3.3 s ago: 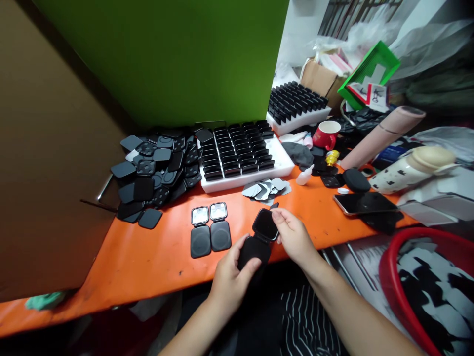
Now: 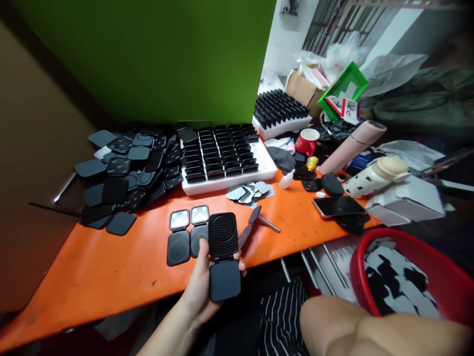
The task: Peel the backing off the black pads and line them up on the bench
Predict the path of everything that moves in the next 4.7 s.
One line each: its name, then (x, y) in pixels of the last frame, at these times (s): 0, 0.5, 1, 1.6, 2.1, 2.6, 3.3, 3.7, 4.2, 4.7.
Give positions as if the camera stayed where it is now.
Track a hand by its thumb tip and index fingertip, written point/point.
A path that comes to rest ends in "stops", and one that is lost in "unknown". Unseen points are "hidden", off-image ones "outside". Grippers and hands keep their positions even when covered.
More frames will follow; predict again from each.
black hinged pad with ribbed panel: (224, 258) (221, 258) (268, 252) (300, 199) stops
black hinged pad with dotted panel: (249, 228) (249, 228) (249, 228) (249, 228) (247, 223) (246, 234) (239, 244) (238, 249) (232, 241) (233, 244)
thin silver metal rod: (269, 224) (269, 224) (269, 224) (269, 224) (257, 220) (253, 225) (245, 235) hidden hidden hidden
left hand: (211, 241)/(239, 239) (209, 239)/(235, 248) (245, 261)/(250, 247) (221, 265)/(226, 252) (247, 238)/(247, 215) (244, 248)/(243, 224) (236, 262)/(243, 232) (233, 273)/(241, 243) (233, 257)/(235, 230) (232, 259)/(234, 230)

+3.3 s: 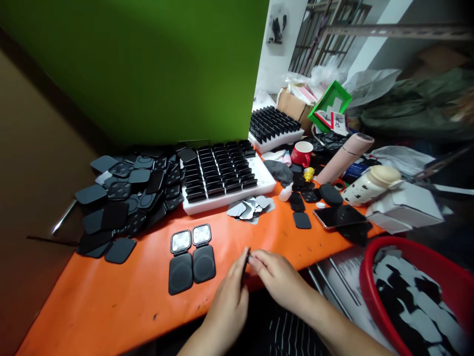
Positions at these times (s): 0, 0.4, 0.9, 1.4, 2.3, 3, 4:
black hinged pad with dotted panel: (244, 267) (244, 273) (238, 265) (239, 268) (233, 275) (243, 285) (184, 266)
thin silver metal rod: (250, 257) hidden hidden hidden (245, 269) (264, 296) (260, 270)
left hand: (242, 287)/(247, 252) (239, 299)/(247, 265) (239, 280)/(239, 251) (238, 283)/(238, 251) (236, 275)/(241, 265) (237, 292)/(249, 273) (178, 252)/(172, 237)
right hand: (254, 258)/(253, 271) (244, 270)/(251, 281) (244, 272)/(239, 282) (244, 277)/(242, 288) (249, 263)/(246, 282) (255, 268)/(253, 286) (258, 254)/(254, 272)

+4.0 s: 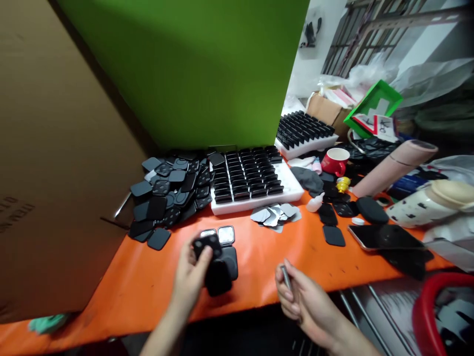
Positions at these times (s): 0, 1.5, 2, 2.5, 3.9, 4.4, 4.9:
black hinged pad with dotted panel: (213, 262) (186, 263) stops
thin silver metal rod: (287, 280) hidden (285, 270) (270, 260) (309, 263) (303, 265) (304, 265)
dark gray hinged pad: (157, 237) hidden hidden hidden (276, 279) stops

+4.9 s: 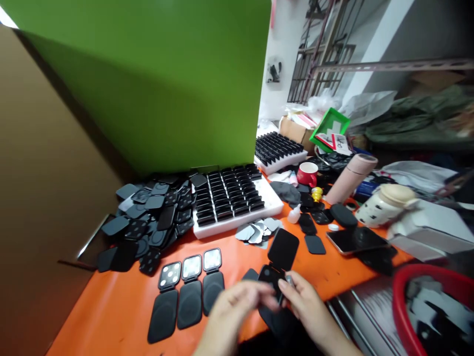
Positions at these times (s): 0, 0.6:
thin silver metal rod: (290, 282) (274, 297)
black hinged pad with dotted panel: (278, 267) (258, 284)
right hand: (280, 281)/(281, 293) (262, 298)/(269, 309)

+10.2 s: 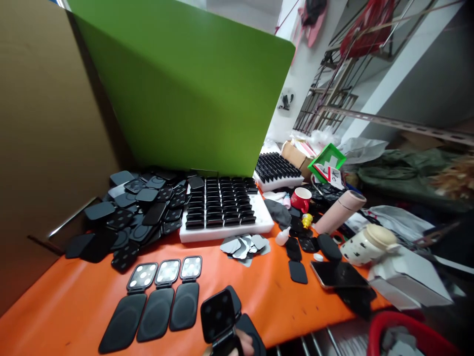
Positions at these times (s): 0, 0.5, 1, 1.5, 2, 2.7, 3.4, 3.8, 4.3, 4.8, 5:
thin silver metal rod: hidden hidden hidden (255, 315) (246, 325) (233, 343) (231, 351) (229, 321) (226, 319) (223, 318) (223, 324)
black hinged pad with dotted panel: hidden hidden (212, 345) (201, 341) (218, 347) (222, 340) (222, 344) (219, 348) (214, 335) (210, 323) (209, 337)

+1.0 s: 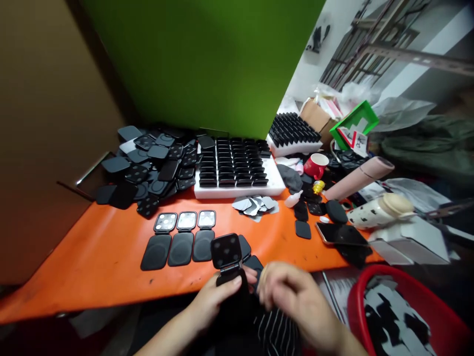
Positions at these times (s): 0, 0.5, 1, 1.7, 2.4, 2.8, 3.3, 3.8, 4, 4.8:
thin silver metal rod: hidden (265, 256) (258, 262) (247, 272) (245, 277) (243, 258) (241, 257) (239, 256) (239, 259) (239, 276)
black hinged pad with dotted panel: (230, 272) (220, 269) (234, 274) (237, 270) (237, 272) (234, 274) (230, 266) (227, 258) (227, 267) (219, 256)
left hand: (243, 278)/(255, 281) (231, 273)/(242, 270) (236, 287)/(239, 251) (240, 285)/(245, 255) (241, 287)/(246, 257) (235, 298)/(239, 253) (229, 300)/(240, 258) (228, 261)/(235, 247) (223, 274)/(236, 253) (222, 254)/(227, 256)
right hand: (271, 274)/(266, 283) (270, 240)/(260, 244) (245, 260)/(241, 266) (235, 274)/(239, 278) (235, 276)/(244, 287) (246, 257)/(242, 271) (244, 269)/(247, 280) (241, 249)/(234, 263) (242, 253)/(242, 274) (239, 257)/(230, 269)

